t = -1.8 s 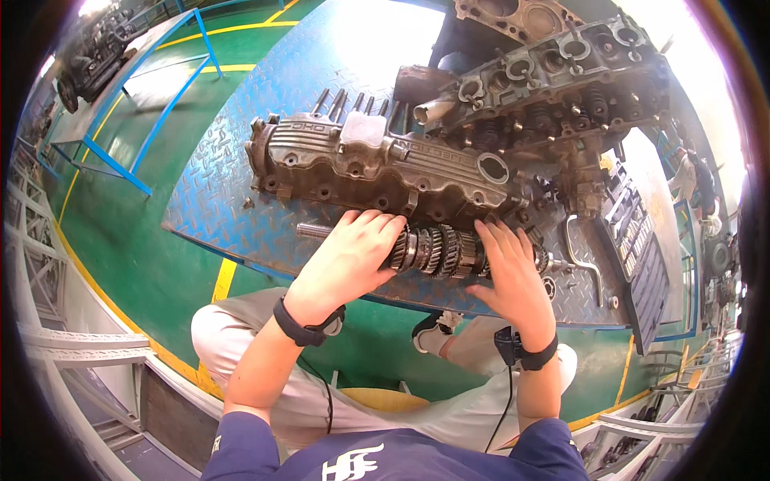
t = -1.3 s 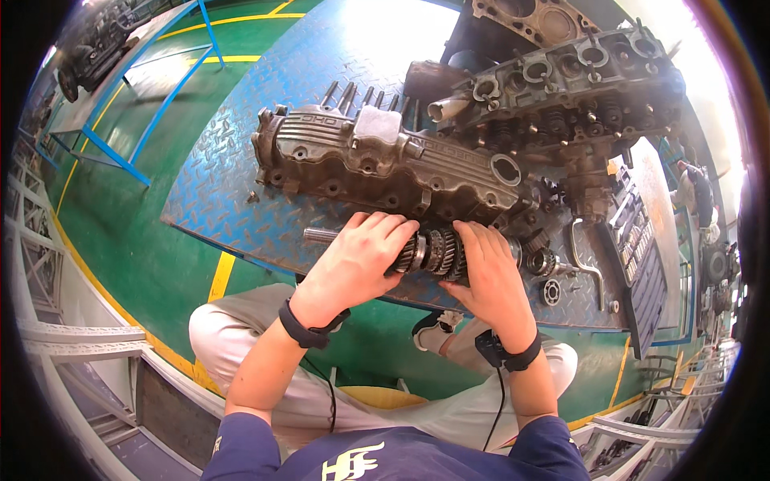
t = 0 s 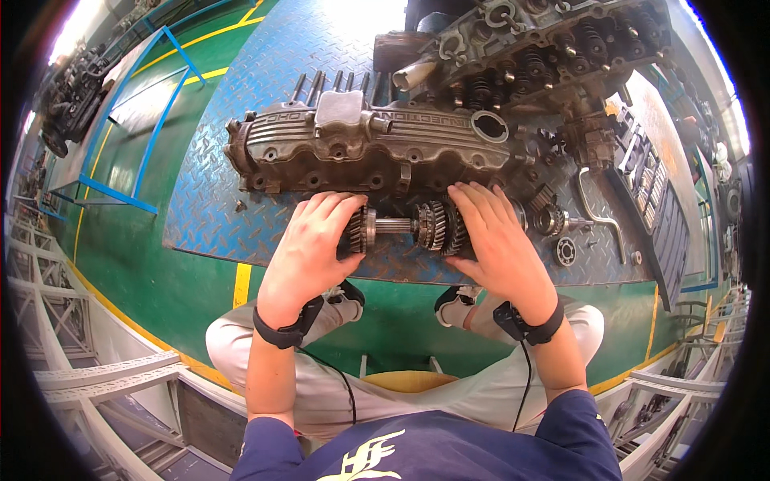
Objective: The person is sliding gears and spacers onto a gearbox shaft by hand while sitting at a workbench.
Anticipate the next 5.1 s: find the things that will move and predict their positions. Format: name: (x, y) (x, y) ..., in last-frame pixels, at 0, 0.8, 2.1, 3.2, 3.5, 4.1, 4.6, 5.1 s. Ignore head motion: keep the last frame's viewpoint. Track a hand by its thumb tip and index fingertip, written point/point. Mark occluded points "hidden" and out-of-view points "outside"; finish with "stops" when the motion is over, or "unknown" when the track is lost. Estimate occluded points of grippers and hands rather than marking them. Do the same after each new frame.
gearbox shaft with gears: (419, 225) (422, 226) (426, 225) (449, 230) stops
left hand: (354, 250)/(365, 194) (383, 246)/(390, 197) (381, 249)/(392, 198) (437, 252)/(457, 190) (433, 251)/(462, 190) (431, 252)/(455, 196) (433, 251)/(458, 194) (430, 245)/(457, 193)
right hand: (453, 255)/(455, 185) (444, 255)/(459, 188) (452, 253)/(460, 187) (460, 251)/(465, 191) (476, 251)/(481, 190) (474, 250)/(474, 197) (472, 249)/(475, 193) (464, 243)/(470, 199)

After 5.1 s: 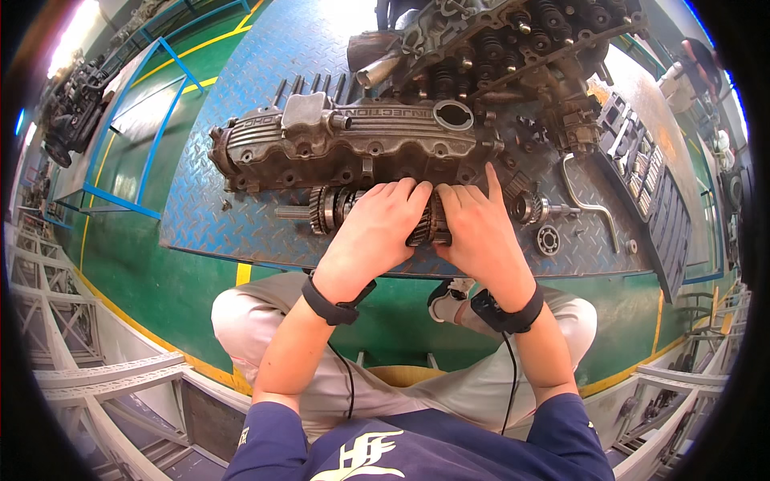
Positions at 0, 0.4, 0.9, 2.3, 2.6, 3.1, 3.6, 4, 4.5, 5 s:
right hand: (440, 234)/(441, 190) (438, 236)/(439, 188) (439, 238)/(439, 186) (450, 249)/(446, 184) (448, 244)/(444, 179) (436, 237)/(437, 182) (435, 237)/(438, 183) (435, 238)/(436, 184) (442, 241)/(439, 177) (486, 240)/(477, 175)

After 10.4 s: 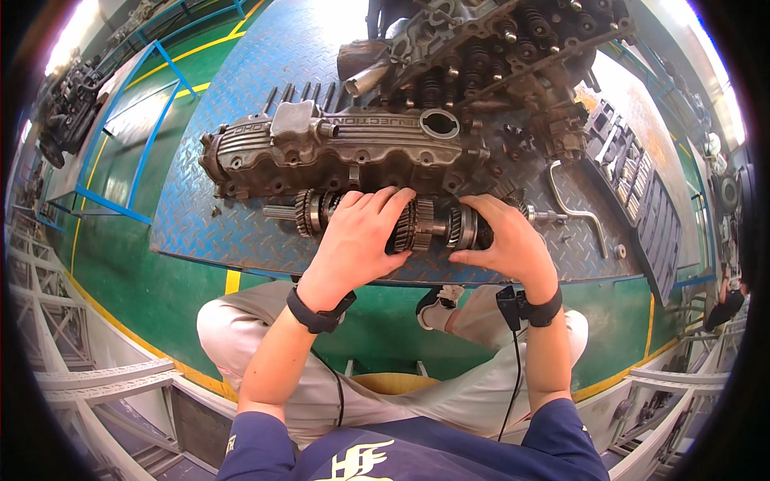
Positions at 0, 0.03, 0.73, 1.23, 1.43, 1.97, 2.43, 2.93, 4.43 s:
gearbox shaft with gears: (413, 225) (413, 225) (412, 224) (417, 224) (419, 224) (428, 226) (428, 225) (413, 225) (396, 220)
left hand: (401, 249)/(412, 189) (401, 249)/(412, 189) (401, 254)/(410, 187) (408, 252)/(416, 187) (408, 252)/(415, 190) (411, 250)/(419, 190) (408, 250)/(416, 189) (406, 249)/(415, 188) (374, 251)/(383, 186)
right hand: (453, 253)/(464, 198) (453, 253)/(463, 198) (452, 250)/(459, 191) (455, 256)/(460, 192) (464, 266)/(466, 190) (472, 259)/(473, 203) (468, 258)/(471, 201) (465, 269)/(471, 193) (452, 256)/(462, 225)

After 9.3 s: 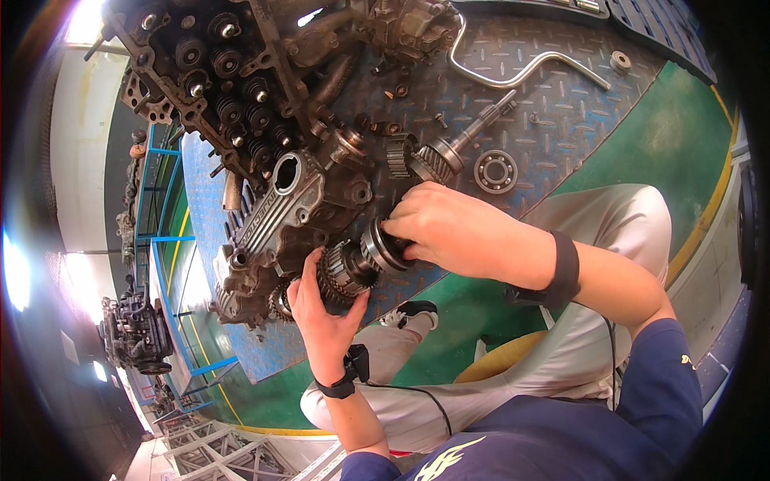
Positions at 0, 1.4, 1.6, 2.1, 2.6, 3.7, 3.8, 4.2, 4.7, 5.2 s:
gearbox shaft with gears: (346, 268) (353, 266) (357, 261) (357, 264) (361, 259) (350, 272) (355, 266) (354, 270) stops
steel ball bearing: (496, 172) (496, 172) (496, 172) (496, 172) (496, 172) (496, 172) (496, 172) (493, 178) (428, 216) (417, 234)
left hand: (363, 290)/(316, 248) (374, 283)/(322, 241) (376, 279)/(322, 238) (377, 282)/(322, 241) (380, 280)/(324, 238) (368, 287)/(321, 249) stops
right hand: (410, 248)/(398, 230) (425, 241)/(393, 215) (437, 235)/(399, 205) (436, 261)/(377, 192) (428, 257)/(379, 198) (487, 221)/(464, 138) (503, 186)/(508, 127) (484, 193)/(500, 152) (434, 239)/(417, 186) (428, 257)/(402, 207)

